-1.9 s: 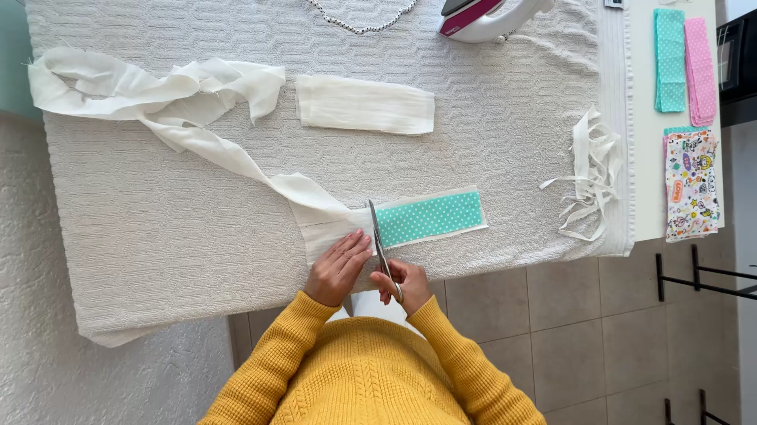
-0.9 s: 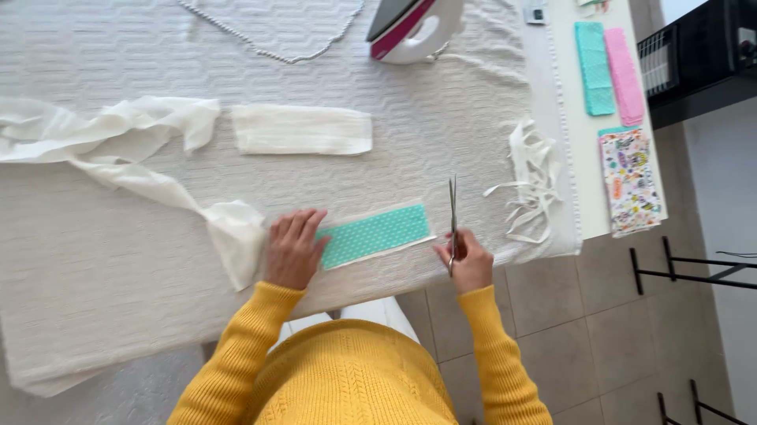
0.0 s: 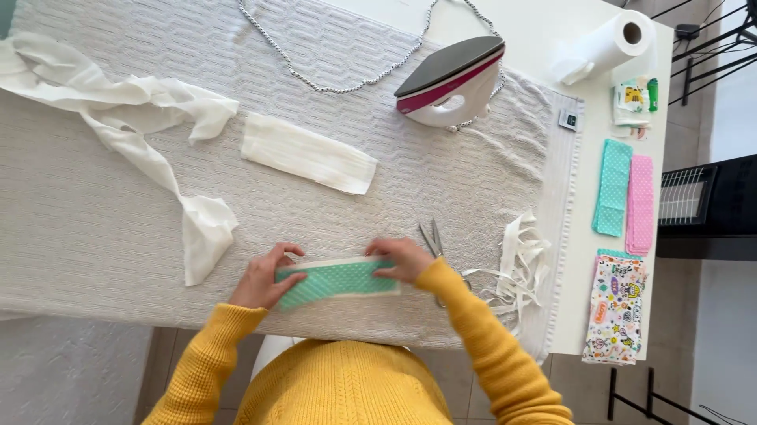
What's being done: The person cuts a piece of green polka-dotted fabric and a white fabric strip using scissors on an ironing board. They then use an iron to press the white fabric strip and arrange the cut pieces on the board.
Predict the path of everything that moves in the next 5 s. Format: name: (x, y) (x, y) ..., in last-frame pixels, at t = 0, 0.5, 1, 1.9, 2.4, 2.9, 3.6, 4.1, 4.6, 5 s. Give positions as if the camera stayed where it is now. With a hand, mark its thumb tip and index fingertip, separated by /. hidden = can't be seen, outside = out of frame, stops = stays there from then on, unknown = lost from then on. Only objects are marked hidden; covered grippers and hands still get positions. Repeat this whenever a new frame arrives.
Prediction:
green polka-dot fabric piece: (335, 281) (353, 278) (353, 276) (327, 254) (324, 252) (324, 250) (324, 253) (324, 255) (326, 252) (331, 254)
white rectangular fabric piece: (335, 263) (334, 280) (335, 283) (317, 271) (316, 269) (317, 269) (334, 237) stops
left hand: (305, 276)/(301, 257) (346, 327)/(348, 306) (350, 232)/(339, 206) (297, 221)/(290, 204) (290, 225)/(282, 212) (288, 226)/(271, 201) (287, 228)/(271, 202) (285, 229)/(271, 206) (345, 267)/(313, 227) (355, 273)/(319, 235)
right hand: (375, 275)/(367, 255) (337, 220)/(330, 193) (368, 264)/(382, 238) (369, 278)/(378, 262) (357, 272)/(366, 261) (354, 277)/(367, 258) (356, 279)/(366, 259) (355, 280)/(366, 260) (433, 270)/(450, 259) (454, 276)/(468, 267)

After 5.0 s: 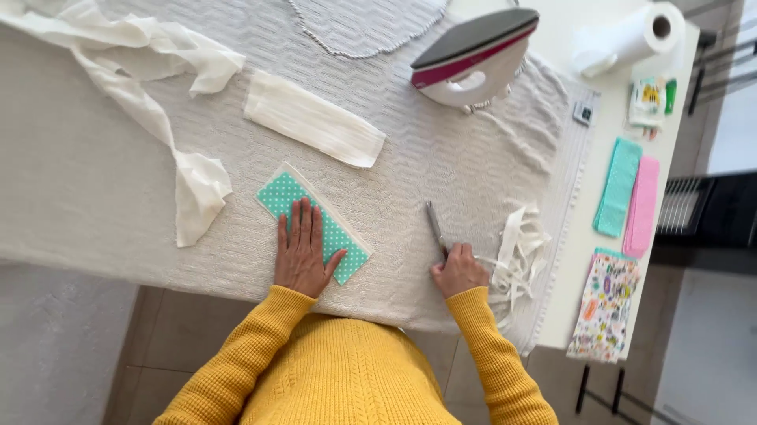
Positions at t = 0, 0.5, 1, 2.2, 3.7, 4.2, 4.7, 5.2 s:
metal scissors: (441, 240) (403, 288) (411, 298) (399, 285) (368, 251) (360, 242) (355, 234) (339, 219)
green polka-dot fabric piece: (322, 228) (321, 235) (324, 232) (321, 226) (313, 222) (313, 220) (311, 217) (307, 216)
white rectangular fabric piece: (330, 210) (331, 223) (334, 219) (325, 212) (312, 202) (307, 194) (301, 187) (289, 180)
left hand: (344, 250)/(311, 207) (339, 244)/(304, 209) (342, 243)/(308, 209) (341, 239)/(306, 204) (329, 232)/(299, 200) (327, 229)/(297, 199) stops
right hand: (444, 265)/(460, 257) (416, 317)/(401, 291) (409, 322)/(416, 320) (397, 308)/(407, 305) (366, 277)/(380, 275) (357, 267)/(371, 266) (356, 261)/(371, 260) (340, 244)/(356, 245)

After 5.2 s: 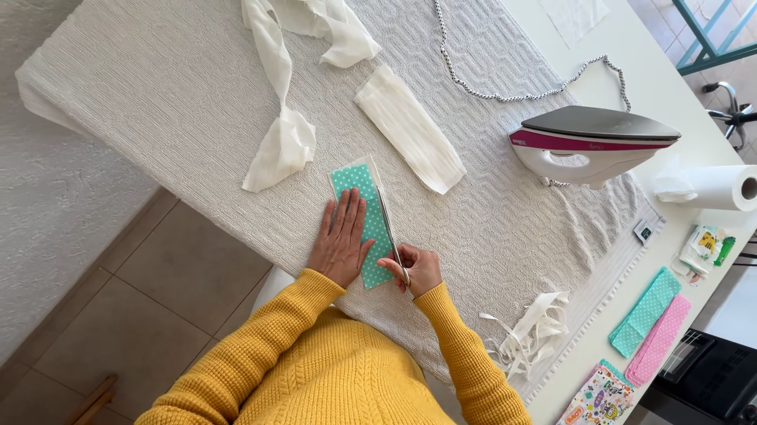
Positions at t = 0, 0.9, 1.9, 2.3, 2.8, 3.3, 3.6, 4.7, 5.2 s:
metal scissors: (392, 238) (386, 218) (451, 269) (509, 395) (465, 354) (449, 262) (449, 275) (450, 275) (332, 298)
green polka-dot fabric piece: (370, 224) (370, 221) (371, 234) (372, 218) (372, 218) (363, 224) (360, 220) (385, 242) (379, 242)
white rectangular fabric piece: (378, 187) (379, 197) (392, 228) (404, 214) (404, 214) (390, 217) (386, 205) (396, 224) (388, 221)
thin white fabric trimming: hidden (382, 188) (387, 213) hidden hidden hidden hidden hidden hidden
left hand: (375, 239)/(360, 198) (373, 238)/(359, 198) (374, 170)/(382, 155) (494, 283)/(492, 280) (428, 225)/(438, 229) (351, 175)/(355, 159) (350, 186)/(349, 177) (321, 220)/(324, 224) (315, 228)/(317, 247)
right hand: (379, 262)/(392, 269) (374, 243)/(385, 250) (425, 284)/(432, 289) (476, 390)/(473, 395) (430, 366)/(442, 366) (439, 298)/(449, 273) (350, 240)/(378, 210) (448, 295)/(466, 292) (332, 346)/(323, 305)

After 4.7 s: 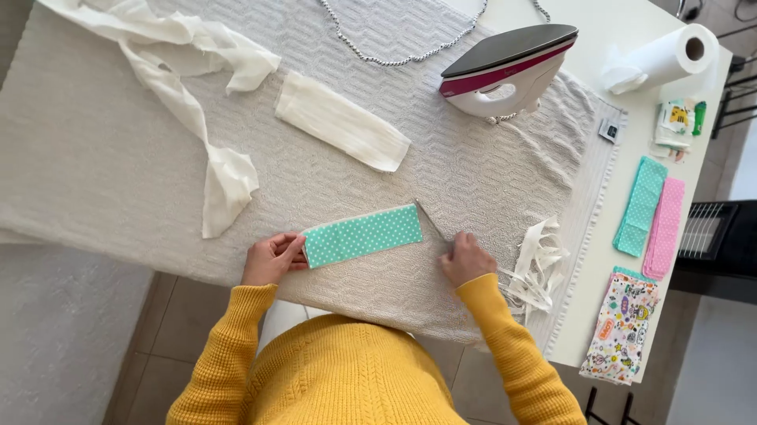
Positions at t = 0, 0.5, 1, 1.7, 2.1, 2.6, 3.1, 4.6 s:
metal scissors: (442, 237) (335, 304) (328, 314) (322, 303) (320, 301) (319, 304) (318, 299) (315, 277)
white rectangular fabric piece: (360, 217) (352, 217) (347, 215) (346, 211) (350, 212) (350, 211) (347, 209) (344, 207)
left hand: (301, 238)/(307, 239) (299, 247)/(310, 262) (299, 254)/(306, 266) (299, 256)/(302, 262) (301, 250)/(301, 258) (299, 247)/(301, 252) stops
right hand: (450, 256)/(465, 246) (353, 346)/(332, 313) (321, 349)/(328, 346) (313, 330)/(321, 330) (312, 330)/(323, 334) (312, 332)/(322, 335) (310, 329)/(319, 333) (307, 305)/(320, 310)

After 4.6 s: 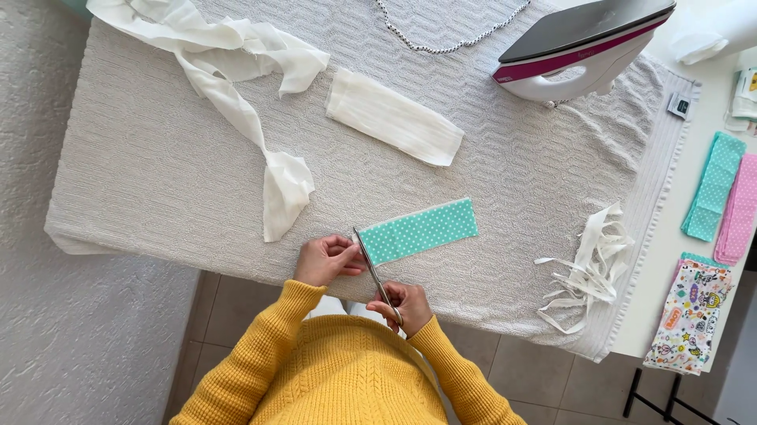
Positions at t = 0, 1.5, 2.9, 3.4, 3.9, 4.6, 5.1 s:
metal scissors: (376, 279) (539, 235) stops
green polka-dot fabric piece: (418, 231) (391, 130) (378, 124) (391, 134) (392, 134) (384, 123) (430, 131)
white rectangular fabric piece: (413, 214) (397, 106) (387, 98) (400, 106) (401, 107) (366, 105) (366, 105)
long white fabric strip: (225, 100) (225, 100) (225, 100) (225, 100) (225, 100) (225, 100) (209, 87)
left hand: (355, 249)/(358, 250) (353, 93)/(345, 69) (341, 82)/(335, 63) (366, 119)/(377, 90) (365, 123)/(375, 95) (343, 114)/(351, 78) (247, 143)/(264, 139)
right hand: (369, 306)/(380, 310) (431, 145)/(442, 123) (426, 141)/(439, 116) (417, 139)/(429, 129) (418, 139)/(431, 131) (436, 134)/(448, 135) (305, 210)/(311, 182)

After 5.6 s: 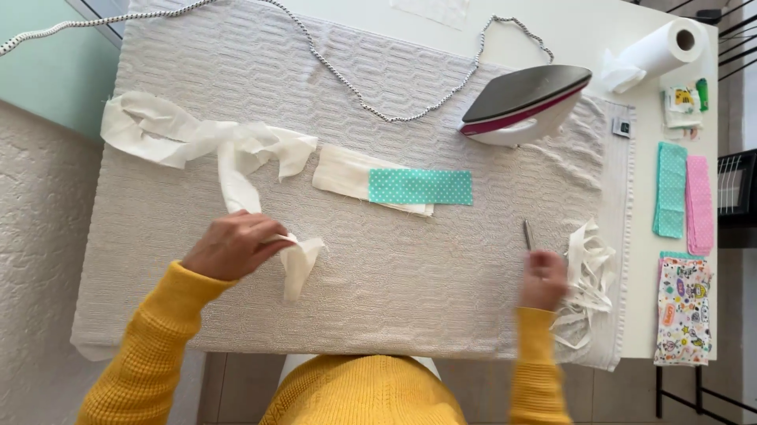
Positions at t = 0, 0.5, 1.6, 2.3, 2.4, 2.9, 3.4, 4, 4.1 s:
long white fabric strip: (237, 187) (340, 247) (274, 301) (331, 306) (324, 298) (296, 275) (292, 264) (302, 268) (305, 271)
left hand: (288, 246)/(283, 241) (464, 305)/(445, 303) (199, 309)/(194, 302) (235, 315)/(231, 306) (219, 301)/(212, 300) (147, 233)/(142, 250) (204, 241)/(184, 238) (220, 244)/(213, 237) (221, 245)/(213, 238)
right hand: (529, 253)/(534, 255) (417, 329)/(456, 247) (531, 272)/(523, 266) (633, 305)/(635, 301) (636, 308)/(640, 306) (584, 292)/(588, 291) (463, 279)/(472, 270) (498, 276)/(503, 271) (508, 277)/(512, 272)

